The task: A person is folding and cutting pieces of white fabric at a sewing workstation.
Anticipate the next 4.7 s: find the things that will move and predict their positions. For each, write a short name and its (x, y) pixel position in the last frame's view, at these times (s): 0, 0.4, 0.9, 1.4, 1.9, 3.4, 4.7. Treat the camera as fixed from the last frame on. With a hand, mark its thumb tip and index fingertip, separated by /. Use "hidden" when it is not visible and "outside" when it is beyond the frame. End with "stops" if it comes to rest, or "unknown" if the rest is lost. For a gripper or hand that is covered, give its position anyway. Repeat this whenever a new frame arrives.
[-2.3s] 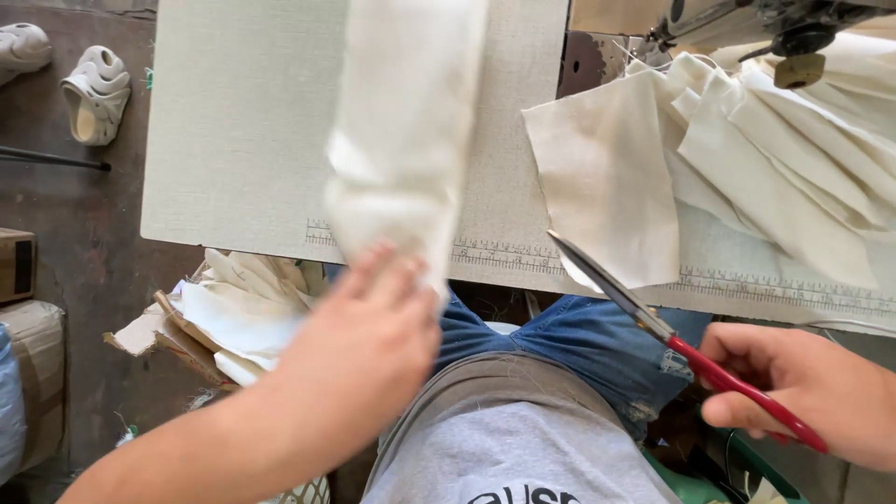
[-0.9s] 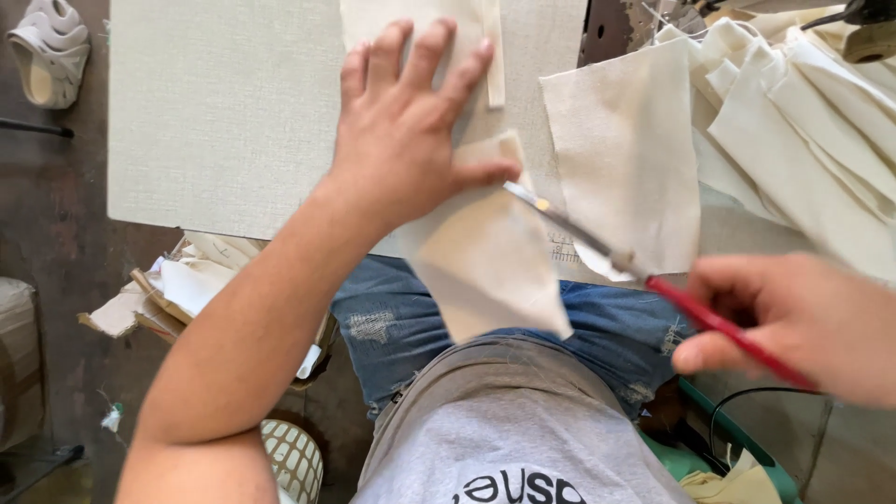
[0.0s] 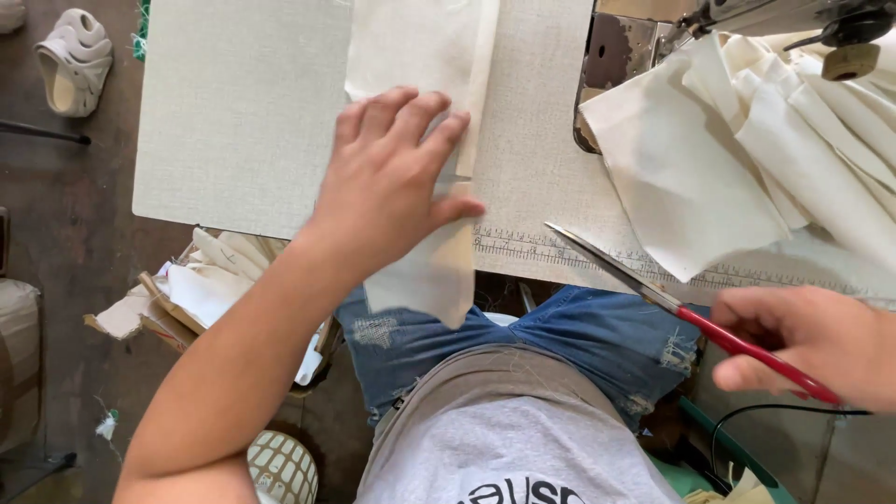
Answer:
red-handled scissors: (686, 314) (648, 288) (604, 327) (814, 270) (668, 307) (667, 305) (788, 258)
chained strip of white fabric pieces: (417, 126) (503, 119) (427, 27) (392, 136) (501, 121) (436, 124) (357, 44)
pile of white fabric pieces: (798, 140) (798, 140) (798, 140) (798, 140) (798, 140) (798, 140) (784, 113)
white fabric piece: (423, 259) (453, 259) (465, 214) (643, 121) (643, 121) hidden hidden
left hand: (481, 213)/(460, 114) (518, 264)/(530, 161) (541, 102)/(486, 11) (413, 376)/(389, 345) (524, 262)/(541, 166) (502, 198)/(501, 82) (361, 149)/(369, 153)
right hand: (698, 370)/(738, 360) (671, 355)/(715, 330) (616, 390)/(658, 384) (821, 332)/(847, 328) (697, 369)/(730, 349) (679, 361)/(709, 359) (776, 298)/(791, 315)

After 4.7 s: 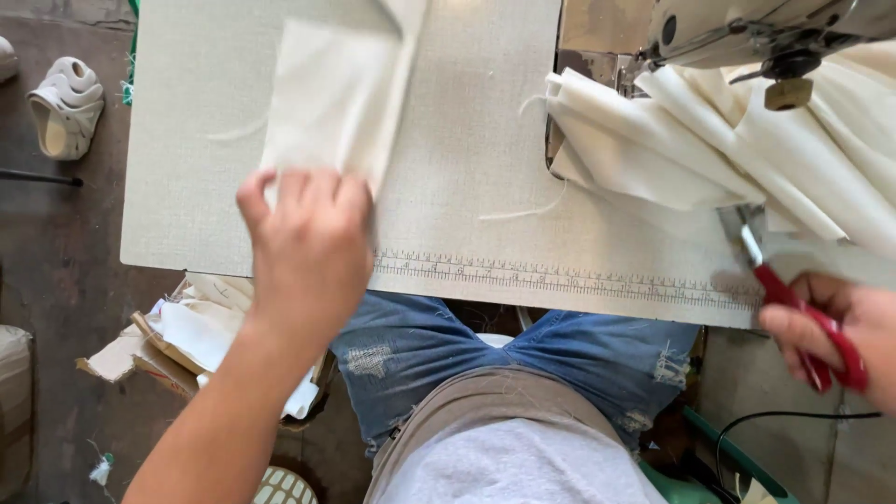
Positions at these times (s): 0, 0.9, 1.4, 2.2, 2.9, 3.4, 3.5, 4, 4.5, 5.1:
red-handled scissors: (767, 277) (611, 298) (580, 325) (649, 292) (614, 301) (585, 339) (641, 303) (686, 361) (595, 296) (557, 313)
chained strip of white fabric pieces: (340, 105) (460, 159) (378, 70) (429, 157) (458, 171) (375, 72) (361, 78) (378, 179) (436, 173) (358, 108)
pile of white fabric pieces: (749, 140) (695, 162) stops
white fabric piece: hidden (413, 294) (449, 248) (588, 201) (586, 200) (586, 200) hidden hidden hidden hidden
white fabric piece: hidden hidden hidden (435, 280) (418, 300) (498, 242) (527, 190) (535, 205) (535, 205) hidden
white fabric piece: hidden hidden hidden hidden hidden hidden hidden (396, 316) (390, 301) (422, 285)
left hand: (348, 199)/(356, 203) (487, 268)/(493, 180) (485, 134)/(423, 65) (477, 271)/(471, 183) (492, 286)/(507, 186) (472, 128)/(429, 78) (420, 143)/(410, 132) (432, 294)/(418, 245) (466, 278)/(480, 180) (482, 187)/(415, 82)
right hand: (760, 318)/(776, 333) (628, 358)/(680, 343) (590, 388)/(627, 383) (657, 341)/(685, 354) (634, 362)/(675, 345) (600, 403)/(632, 391) (651, 350)/(650, 357) (710, 427)/(741, 405) (620, 356)/(655, 335) (574, 374)/(604, 366)

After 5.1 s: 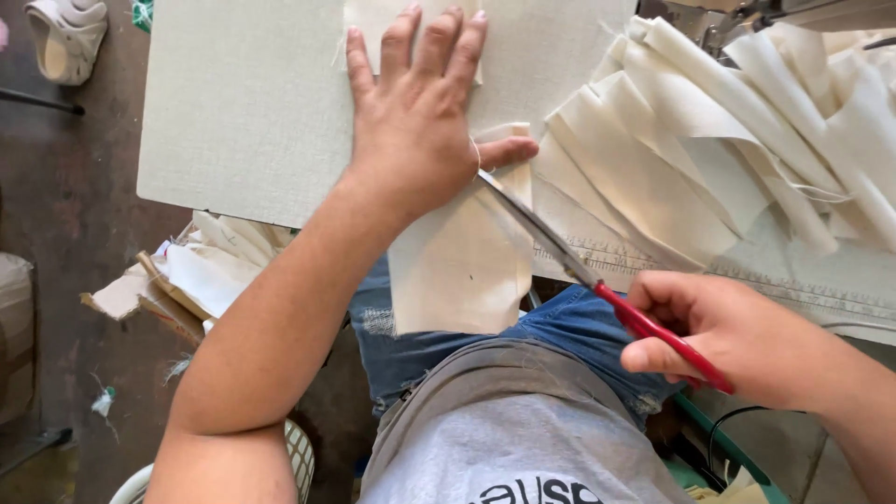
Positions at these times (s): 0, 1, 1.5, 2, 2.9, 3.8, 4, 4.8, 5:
red-handled scissors: (602, 288) (616, 267) (644, 312) (703, 359) (591, 315) (633, 306) (626, 265) (564, 372) (533, 369)
chained strip of white fabric pieces: (413, 35) (461, 93) (401, 24) (398, 134) (418, 24) (502, 150) (501, 149) outside outside
white fabric piece: hidden (442, 262) (516, 199) (583, 137) (583, 137) hidden hidden hidden hidden
white fabric piece: hidden hidden hidden (402, 237) (473, 216) (645, 180) stops
white fabric piece: hidden hidden hidden hidden hidden (427, 274) (413, 267) (509, 205) (522, 202)
left hand: (542, 143)/(480, 11) (522, 253)/(518, 64) (492, 96)/(456, 12) (457, 313)/(448, 234) (550, 98)/outside (496, 241)/(520, 110) (488, 247)/(514, 133) (536, 81)/outside (536, 82)/(438, 6)
right hand: (616, 353)/(646, 348) (627, 334)/(683, 317) (657, 375)/(682, 371) (736, 406)/(759, 391) (603, 377)/(652, 371) (645, 366)/(693, 355) (635, 324)/(695, 316) (557, 445)/(566, 414) (557, 423)/(542, 414)

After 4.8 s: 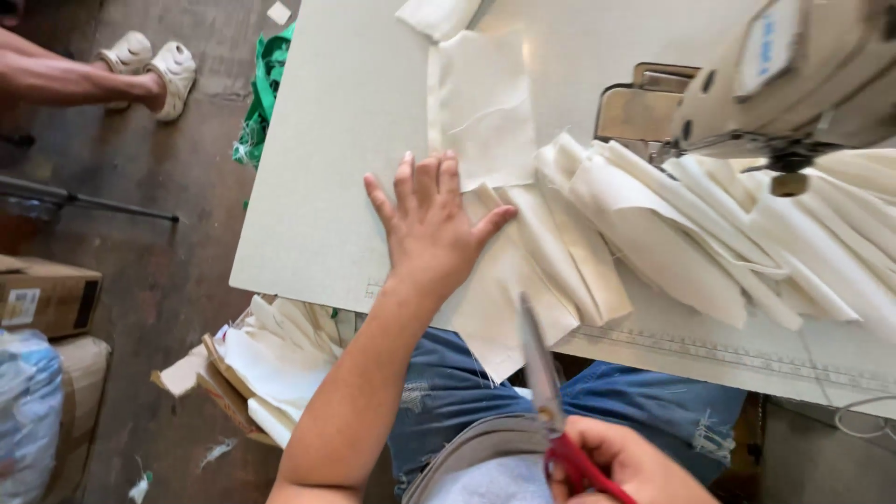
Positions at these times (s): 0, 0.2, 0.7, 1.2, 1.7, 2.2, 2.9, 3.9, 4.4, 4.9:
red-handled scissors: (557, 437) (530, 434) (629, 326) (652, 406) (633, 346) (617, 331) (749, 340) (602, 354) (588, 381) (666, 421)
chained strip of white fabric pieces: (479, 112) (480, 109) (445, 135) (464, 241) (492, 239) (491, 236) (415, 224) (492, 234) (479, 164) (398, 232)
pile of white fabric pieces: (714, 231) (714, 231) (677, 224) (674, 220) (674, 220) (674, 220) (696, 213) (634, 226) stops
white fabric piece: (504, 294) (516, 291) (564, 251) (547, 242) hidden hidden hidden hidden hidden hidden
white fabric piece: hidden hidden hidden (496, 357) (499, 335) (503, 333) (628, 257) hidden hidden hidden
white fabric piece: hidden hidden hidden hidden hidden hidden (402, 245) (458, 339) (507, 283) (557, 270)
left hand: (512, 204)/(449, 154) (514, 204)/(443, 158) (414, 241)/(404, 243) (477, 305)/(457, 272) (505, 324)/(501, 225) (510, 329)/(500, 216) (405, 302)/(398, 321) (499, 337)/(496, 194) (525, 205)/(458, 126) (423, 276)/(412, 238)
right hand: outside/(563, 478) (550, 482)/(543, 480) (670, 340)/(623, 363) (684, 479)/(708, 462) (660, 403)/(701, 381) (640, 394)/(676, 372) (766, 377)/(766, 392) (621, 402)/(654, 399) (604, 436)/(640, 430) (691, 485)/(723, 470)

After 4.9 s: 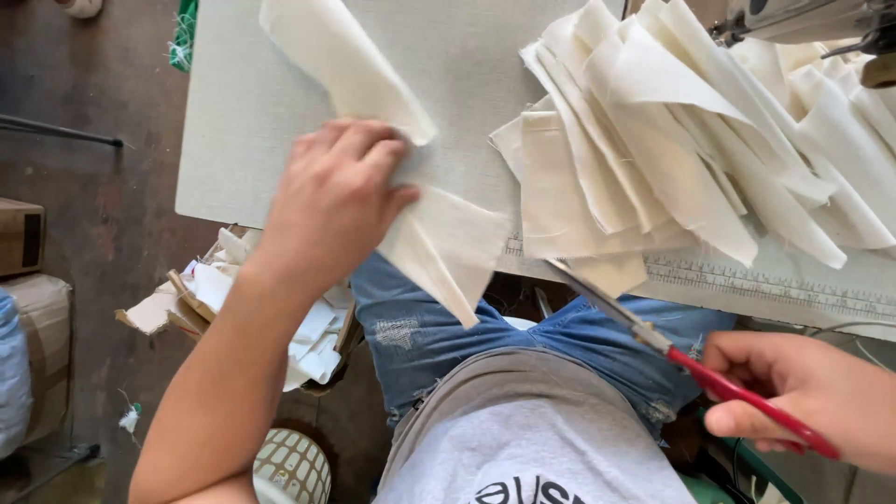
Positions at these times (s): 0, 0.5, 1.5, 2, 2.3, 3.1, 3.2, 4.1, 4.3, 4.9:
red-handled scissors: (675, 356) (628, 293) (594, 262) (596, 262) (608, 262) (705, 339) (679, 336) (566, 251) (569, 250) (806, 412)
chained strip of white fabric pieces: (385, 140) (444, 142) (463, 139) (461, 140) (457, 135) (301, 60) (435, 58) (464, 80) (468, 80) (444, 208)
white fabric piece: (448, 249) (436, 278) (435, 268) (433, 271) (431, 266) (462, 183) (525, 240) (448, 240) (452, 241) hidden
left hand: (417, 197)/(403, 149) (481, 247)/(494, 139) (482, 264)/(508, 117) (482, 264)/(509, 114) (485, 264)/(500, 108) (439, 170)/(388, 98) (517, 219)/(489, 136) (484, 237)/(469, 96) (488, 237)/(466, 94) (409, 229)/(375, 220)
right hand: (697, 418)/(730, 403) (650, 355)/(688, 347) (613, 326)/(661, 316) (615, 326)/(667, 315) (627, 337)/(661, 332) (747, 403)/(754, 391) (724, 395)/(719, 391) (587, 313)/(581, 311) (586, 311)/(593, 310) (848, 489)/(798, 447)

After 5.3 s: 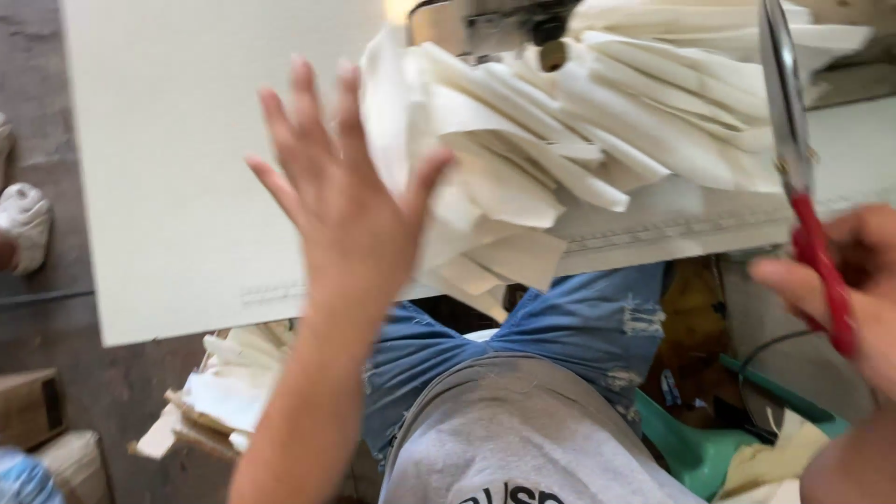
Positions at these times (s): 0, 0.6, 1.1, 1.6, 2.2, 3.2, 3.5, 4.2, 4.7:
red-handled scissors: (802, 207) (700, 153) (721, 242) (751, 127) (711, 126) stops
pile of white fabric pieces: (539, 140) (355, 152) (339, 163) (257, 145) (254, 135) (239, 133) (177, 105) (174, 121) (158, 89)
left hand: (455, 152)/(344, 65) (390, 238)/(378, 152) (565, 230)/(526, 160) (475, 209)/(389, 120) (397, 244)/(406, 198) (158, 117)/(98, 106) (62, 58)/(56, 56) (189, 69)/(92, 11) (397, 101)/(361, 35)
right hand: (751, 269)/(795, 251) (654, 194)/(706, 207) (703, 295)/(743, 310) (692, 168)/(755, 180) (554, 70)/(662, 59) (381, 200)/(406, 148) (233, 124)/(264, 102) (485, 167)/(497, 136) (520, 80)/(515, 96)

